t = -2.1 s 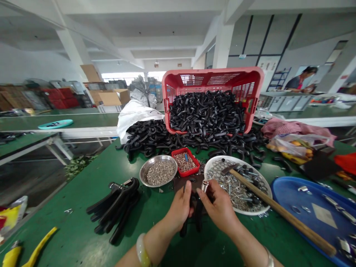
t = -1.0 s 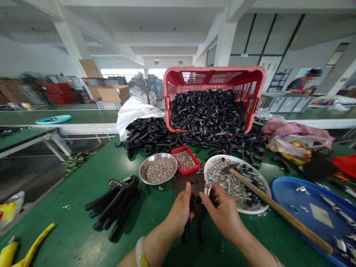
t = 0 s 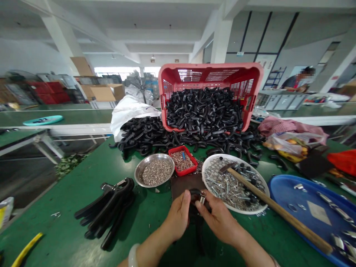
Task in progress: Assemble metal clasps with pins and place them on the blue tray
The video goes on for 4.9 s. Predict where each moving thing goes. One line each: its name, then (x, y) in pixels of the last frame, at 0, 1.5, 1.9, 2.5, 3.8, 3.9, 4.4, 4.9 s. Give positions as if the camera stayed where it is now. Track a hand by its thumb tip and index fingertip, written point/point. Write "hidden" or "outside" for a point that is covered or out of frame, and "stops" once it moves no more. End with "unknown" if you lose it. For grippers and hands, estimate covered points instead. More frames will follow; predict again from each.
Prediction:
black-handled plier tool with metal clasp: (195, 205) (192, 197) (190, 194) (190, 194) (191, 200) stops
left hand: (191, 190)/(199, 204) (201, 214)/(193, 181) (180, 163)/(178, 162) (182, 161)/(181, 161) (191, 188)/(190, 189) (191, 188)/(189, 188) (194, 197)/(190, 192) (195, 212)/(190, 191)
right hand: (198, 201)/(195, 199) (186, 157)/(187, 157) (185, 160)/(186, 157) (198, 168)/(195, 165) (203, 192)/(199, 188) (204, 194)/(199, 188) (205, 197)/(199, 188) (208, 198)/(201, 189)

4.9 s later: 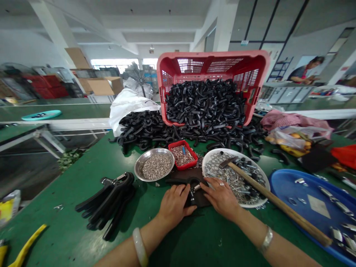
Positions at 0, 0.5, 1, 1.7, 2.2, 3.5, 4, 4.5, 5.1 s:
small blue-handled pick tool: (184, 151) (184, 151) (184, 151) (192, 144) (205, 174) (181, 149) (180, 152) stops
left hand: (195, 206)/(189, 185) (193, 180)/(186, 187) (187, 180)/(183, 174) (187, 180)/(183, 174) (187, 179)/(183, 174) (160, 169)/(160, 169) (155, 166)/(155, 167) (172, 176)/(174, 175) (186, 182)/(186, 182)
right hand: (208, 193)/(200, 184) (202, 183)/(200, 182) (188, 157)/(188, 156) (189, 150)/(189, 149) (198, 176)/(200, 175) (178, 157)/(181, 156) (161, 163)/(163, 163) (188, 167)/(188, 169) (206, 182)/(202, 183)

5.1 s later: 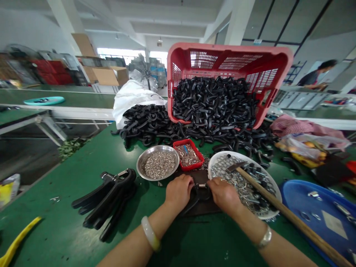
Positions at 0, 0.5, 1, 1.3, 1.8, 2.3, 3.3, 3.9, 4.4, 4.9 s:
wooden-handled hammer: (277, 204) (277, 204) (277, 204) (277, 204) (277, 204) (277, 204) (278, 203) (261, 221) (274, 208) (257, 221)
left hand: (192, 184)/(192, 184) (199, 178)/(199, 182) (190, 178)/(191, 179) (187, 182)/(188, 180) (190, 185)/(192, 182) (196, 186)/(197, 187) (198, 202)/(201, 192) (193, 208)/(200, 191) (192, 207)/(200, 191) (190, 205)/(200, 190)
right hand: (214, 186)/(209, 187) (204, 181)/(200, 179) (201, 187)/(199, 188) (201, 188)/(198, 188) (204, 196)/(197, 194) (207, 205)/(200, 194) (265, 198)/(266, 195) (265, 228)/(252, 204) (273, 226)/(262, 198) (266, 225)/(247, 201)

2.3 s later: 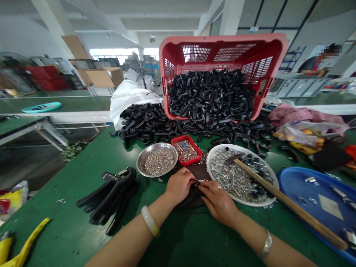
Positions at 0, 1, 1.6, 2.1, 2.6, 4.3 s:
black-handled plier tool with metal clasp: (195, 191) (197, 188) (198, 187) (198, 186) (197, 187) (112, 186)
wooden-handled hammer: (276, 193) (272, 190) (254, 207) (265, 193) (249, 207) hidden
left hand: (193, 180)/(195, 180) (196, 194)/(199, 185) (191, 200)/(198, 184) (191, 199)/(198, 184) (189, 198)/(198, 184) (112, 183)/(104, 178)
right hand: (205, 196)/(198, 187) (261, 186)/(263, 183) (259, 214)/(247, 192) (266, 211)/(255, 186) (260, 211)/(242, 190) unknown

